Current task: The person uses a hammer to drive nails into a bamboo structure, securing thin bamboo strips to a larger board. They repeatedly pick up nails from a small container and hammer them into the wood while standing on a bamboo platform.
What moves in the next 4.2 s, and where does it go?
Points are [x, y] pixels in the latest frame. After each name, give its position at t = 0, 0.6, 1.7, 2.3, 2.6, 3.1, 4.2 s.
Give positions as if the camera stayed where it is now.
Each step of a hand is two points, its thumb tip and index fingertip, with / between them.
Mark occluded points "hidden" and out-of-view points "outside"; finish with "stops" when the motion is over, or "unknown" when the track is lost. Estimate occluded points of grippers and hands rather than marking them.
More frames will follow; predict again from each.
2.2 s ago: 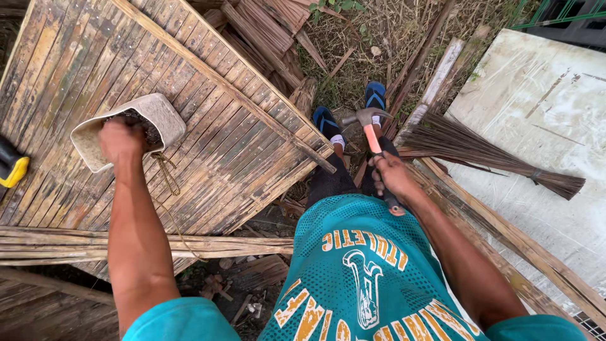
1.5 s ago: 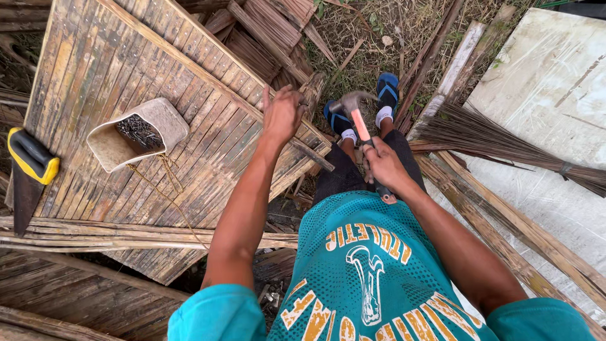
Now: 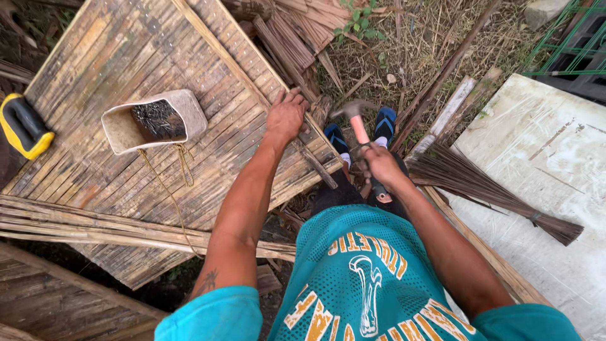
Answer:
claw hammer with orange and black handle: [364, 142] [365, 69] [268, 26] [261, 48] [263, 51] [256, 52] outside
long thin bamboo strip: [246, 81] [239, 56] [244, 15] [237, 19] [238, 25] outside [231, 9]
left hand: [306, 132]/[308, 104] [296, 121]/[272, 116] [189, 138]/[187, 137] [167, 133]/[177, 126] [174, 163]/[172, 169] outside outside
right hand: [364, 149]/[360, 157] [346, 88]/[345, 83] [252, 38]/[244, 19] [254, 58]/[248, 45] [253, 60]/[249, 48] [245, 59]/[245, 54] outside

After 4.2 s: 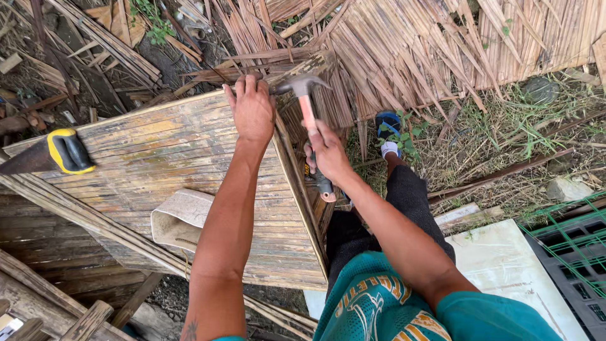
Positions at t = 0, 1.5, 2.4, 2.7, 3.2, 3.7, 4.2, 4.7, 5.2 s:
claw hammer with orange and black handle: [312, 131] [325, 143] [312, 124] [360, 140] [379, 173] [371, 169] [354, 177] [330, 177] [350, 182]
left hand: [273, 99]/[264, 87] [286, 118]/[241, 84] [289, 113]/[247, 78] [200, 181]/[197, 176] [211, 208]/[206, 204] [249, 167]/[250, 160] [284, 141]/[284, 139] [288, 142]/[283, 141] [295, 216]/[297, 178]
right hand: [309, 133]/[301, 127] [313, 141]/[314, 140] [303, 128]/[308, 118] [347, 133]/[351, 137] [363, 172]/[372, 167] [362, 173]/[363, 174] [346, 188]/[343, 181] [325, 188]/[322, 185] [344, 193]/[341, 189]

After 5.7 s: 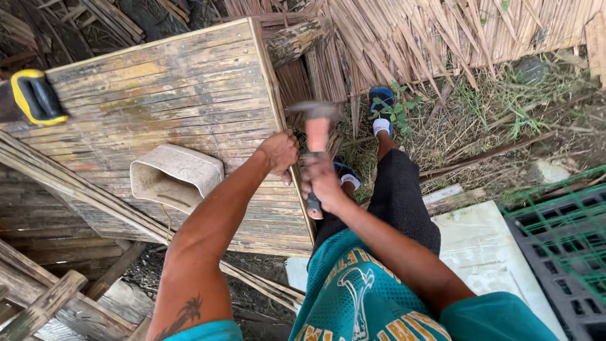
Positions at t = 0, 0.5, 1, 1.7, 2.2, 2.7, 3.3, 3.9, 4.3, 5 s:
claw hammer with orange and black handle: [316, 150] [341, 137] [333, 154] [347, 196] [345, 200] [346, 183] [322, 184] [361, 185] [340, 190] [353, 250]
left hand: [286, 183]/[280, 155] [288, 177]/[275, 154] [194, 181]/[191, 169] [182, 176]/[177, 171] [299, 146]/[301, 137] [300, 146]/[300, 140] [179, 163]/[172, 158] [196, 145]/[192, 148] [182, 170]/[175, 166] [313, 211]/[313, 203]
right hand: [328, 152]/[319, 154] [320, 145]/[321, 147] [326, 158]/[326, 158] [338, 199]/[339, 200] [340, 207]/[337, 204] [336, 190]/[333, 187] [321, 189]/[317, 186] [348, 187]/[344, 183] [336, 197]/[333, 194] [349, 257]/[346, 251]

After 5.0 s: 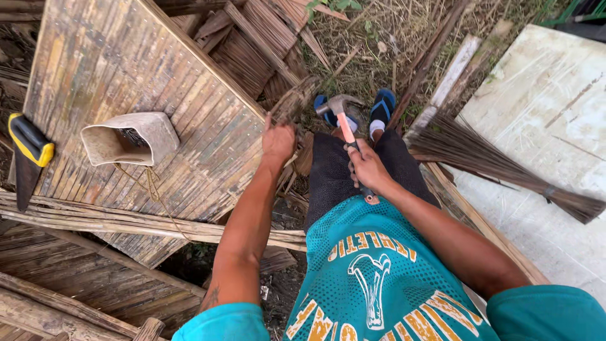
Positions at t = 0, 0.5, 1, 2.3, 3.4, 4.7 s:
claw hammer with orange and black handle: [350, 141] [336, 148] [347, 144] [345, 141] [322, 139] [320, 134]
left hand: [294, 132]/[293, 127] [291, 123]/[289, 131] [285, 153]/[288, 126] [161, 140]/[154, 132] [158, 119]/[159, 112] [282, 113]/[279, 113]
right hand: [349, 150]/[346, 148] [333, 156]/[330, 156] [344, 149]/[343, 149] [342, 149]/[339, 150] [318, 148]/[317, 144] [324, 133]/[323, 134]

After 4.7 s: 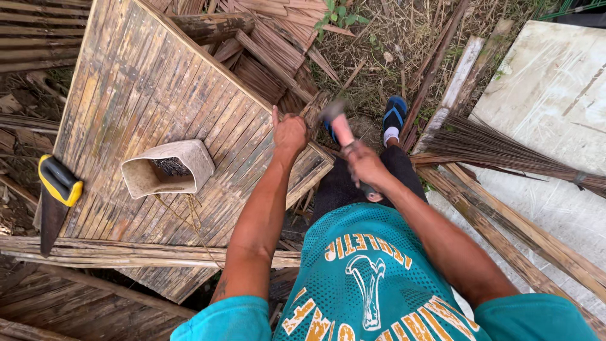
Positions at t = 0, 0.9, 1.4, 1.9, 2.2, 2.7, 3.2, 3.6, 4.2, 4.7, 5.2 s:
claw hammer with orange and black handle: [347, 144] [367, 136] [338, 152] [353, 162] [366, 168] [353, 167] [348, 168] [357, 161] [352, 172] stops
left hand: [305, 128]/[301, 128] [192, 159]/[183, 165] [161, 179]/[158, 177] [290, 156]/[290, 151] [308, 158]/[303, 154] [306, 156]/[295, 157] [305, 151]/[296, 152] [310, 184]/[307, 141] [313, 179]/[306, 133] [184, 171]/[181, 172] [165, 180]/[159, 181]
right hand: [352, 142]/[350, 144] [359, 143]/[354, 142] [339, 159]/[335, 158] [353, 170]/[348, 169] [366, 175]/[360, 172] [355, 172]/[352, 174] [353, 173]/[350, 175] [362, 163]/[356, 166] [356, 179]/[349, 180] [366, 174]/[359, 178] [359, 175]/[353, 177]

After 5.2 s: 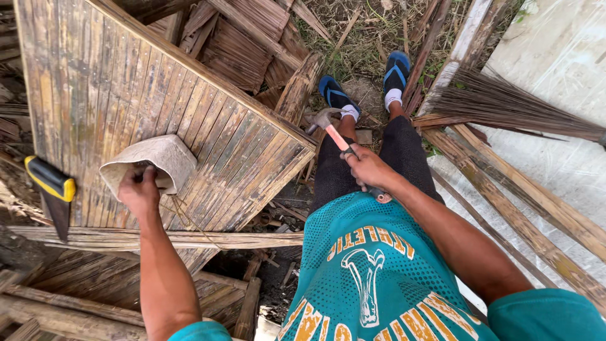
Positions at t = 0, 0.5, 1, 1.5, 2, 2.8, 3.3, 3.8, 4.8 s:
claw hammer with orange and black handle: [346, 149] [338, 155] [350, 149] [359, 142] [345, 150] [339, 151] [339, 154] [349, 142] [364, 126]
left hand: [150, 170]/[145, 171] [193, 164]/[180, 163] [294, 134]/[295, 128] [294, 139]/[296, 135] [298, 136]/[292, 130] [290, 152]/[293, 125] [291, 151]/[293, 124] [293, 150]/[295, 121] [287, 136]/[282, 105]
right hand: [349, 152]/[344, 153] [341, 159]/[339, 158] [352, 159]/[349, 153] [358, 152]/[356, 138] [345, 159]/[342, 157] [339, 161]/[338, 162] [345, 155]/[343, 151] [345, 153]/[343, 152] [365, 134]/[365, 136]

